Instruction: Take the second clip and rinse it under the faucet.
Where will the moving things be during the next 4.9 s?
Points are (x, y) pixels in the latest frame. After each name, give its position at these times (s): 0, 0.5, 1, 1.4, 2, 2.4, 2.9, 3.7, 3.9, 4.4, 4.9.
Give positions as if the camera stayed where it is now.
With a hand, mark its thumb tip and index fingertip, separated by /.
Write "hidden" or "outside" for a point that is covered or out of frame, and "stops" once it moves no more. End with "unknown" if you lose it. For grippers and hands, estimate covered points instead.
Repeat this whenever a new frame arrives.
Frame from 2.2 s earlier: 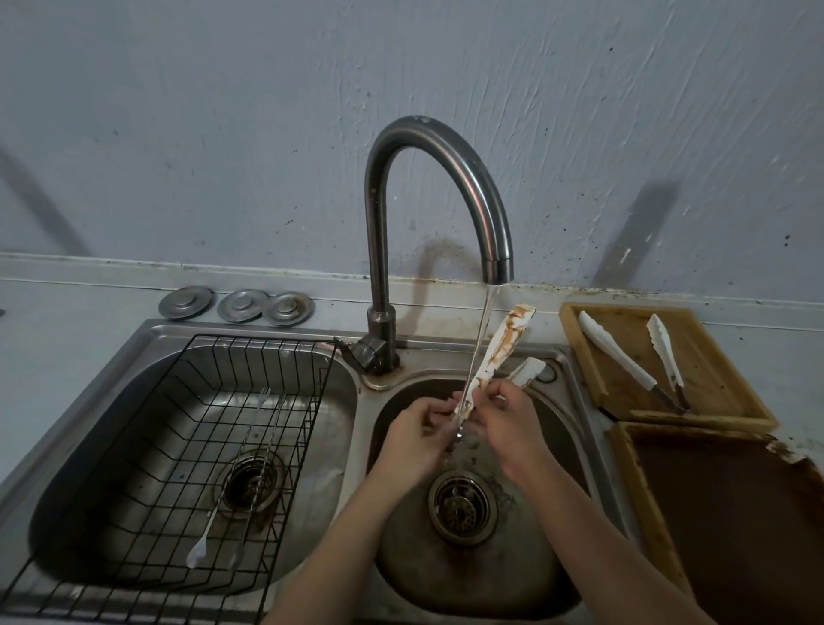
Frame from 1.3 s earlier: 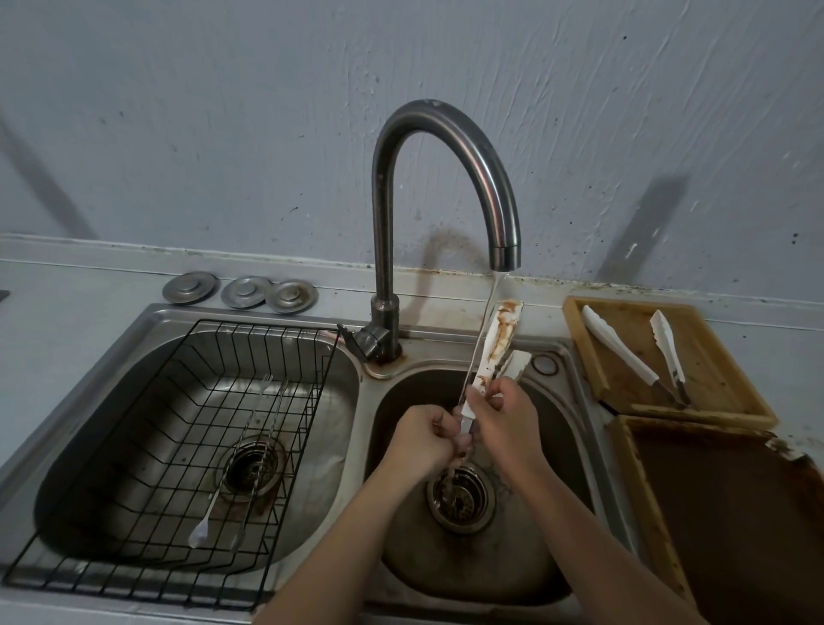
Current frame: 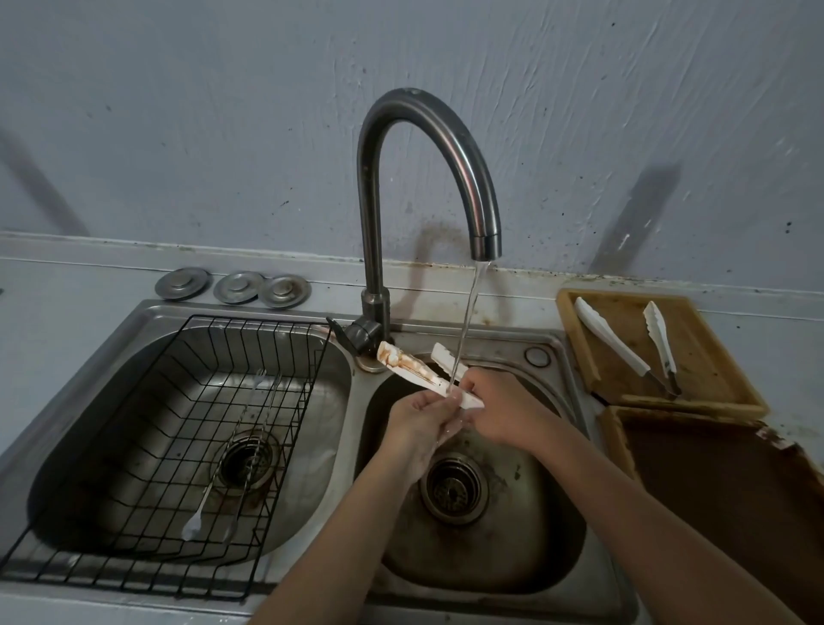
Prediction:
white plastic tongs: (439, 380) (433, 375) (441, 369) (452, 375) (466, 379) (474, 393) (481, 399) (497, 397) (502, 390) (489, 387) (455, 378)
left hand: (460, 395)/(465, 400) (438, 379)/(460, 395) (441, 379)/(463, 390) (444, 377)/(467, 390) (442, 380)/(473, 392) (438, 391)/(463, 404) (426, 392)/(451, 415) (426, 388)/(453, 421) (434, 381)/(451, 402) (415, 370)/(431, 380) (428, 358)/(392, 347)
right hand: (462, 411)/(457, 398) (463, 404)/(454, 393) (468, 388)/(462, 388) (476, 394)/(470, 395) (490, 387)/(490, 393) (503, 398)/(506, 407) (515, 406)/(518, 414) (530, 409)/(538, 422) (523, 403)/(529, 412) (506, 400)/(510, 406) (490, 408)/(479, 383)

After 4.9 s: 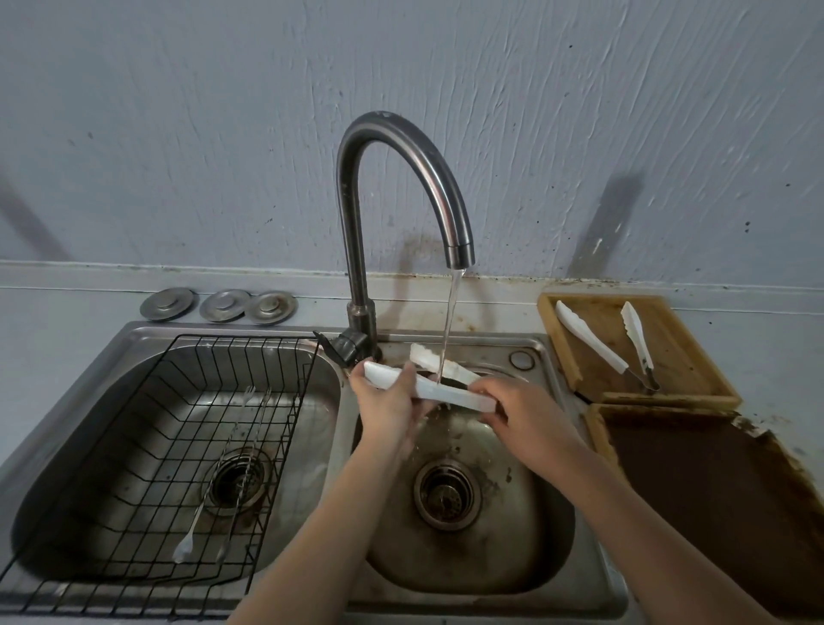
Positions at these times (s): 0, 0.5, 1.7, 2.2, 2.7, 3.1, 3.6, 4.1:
white plastic tongs: (440, 384) (440, 384) (454, 411) (473, 415) (479, 396) (423, 378) (429, 390) (429, 394)
left hand: (414, 366)/(378, 357) (399, 364)/(381, 351) (394, 374)/(404, 375) (437, 417)/(433, 413) (400, 376)/(419, 371) (437, 378)/(438, 367) (442, 388)/(437, 389) (403, 365)/(409, 375)
right hand: (476, 411)/(464, 388) (477, 396)/(475, 368) (494, 397)/(493, 419) (521, 384)/(526, 440) (528, 381)/(528, 438) (449, 384)/(461, 438) (459, 390)/(476, 436) (478, 377)/(493, 425)

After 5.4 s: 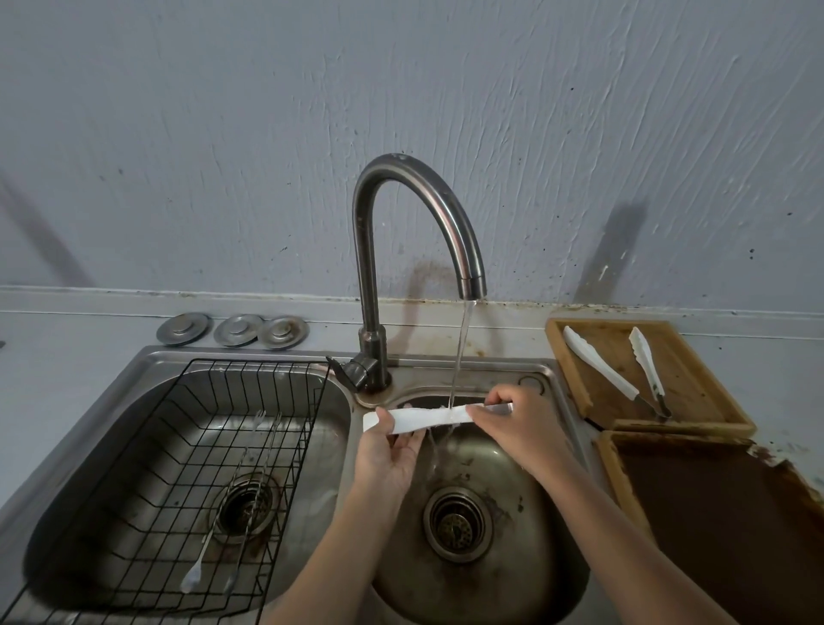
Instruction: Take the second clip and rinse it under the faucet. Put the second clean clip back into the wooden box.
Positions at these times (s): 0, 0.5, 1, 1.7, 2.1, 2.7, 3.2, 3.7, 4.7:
white plastic tongs: (438, 416) (419, 407) (437, 418) (458, 413) (471, 409) (454, 434) (472, 433) (465, 417) (487, 517)
left hand: (396, 409)/(398, 409) (374, 392)/(375, 385) (429, 423)/(442, 428) (425, 430)/(442, 426) (414, 392)/(421, 398) (398, 394)/(421, 417) (352, 371)/(343, 364) (362, 378)/(343, 353) (364, 382)/(343, 355)
right hand: (468, 406)/(485, 416) (458, 411)/(474, 419) (428, 376)/(436, 380) (484, 341)/(477, 381) (528, 369)/(523, 383) (454, 428)/(460, 437) (480, 421)/(477, 453) (471, 420)/(471, 434) (457, 496)/(485, 497)

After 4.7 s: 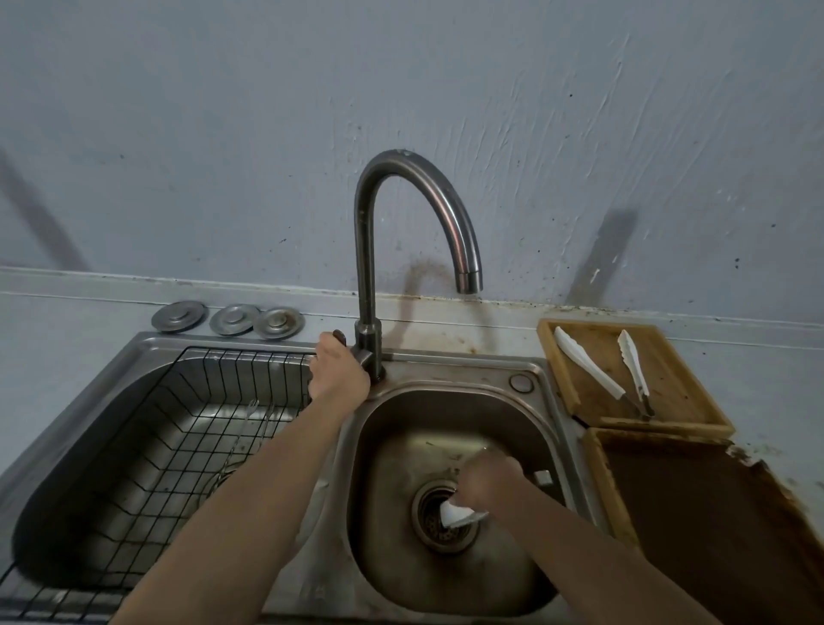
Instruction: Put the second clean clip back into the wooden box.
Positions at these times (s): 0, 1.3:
white plastic tongs: (474, 508) (602, 356)
left hand: (358, 373)/(338, 346) (560, 398)/(580, 374)
right hand: (446, 487)/(472, 489) (584, 361)/(612, 347)

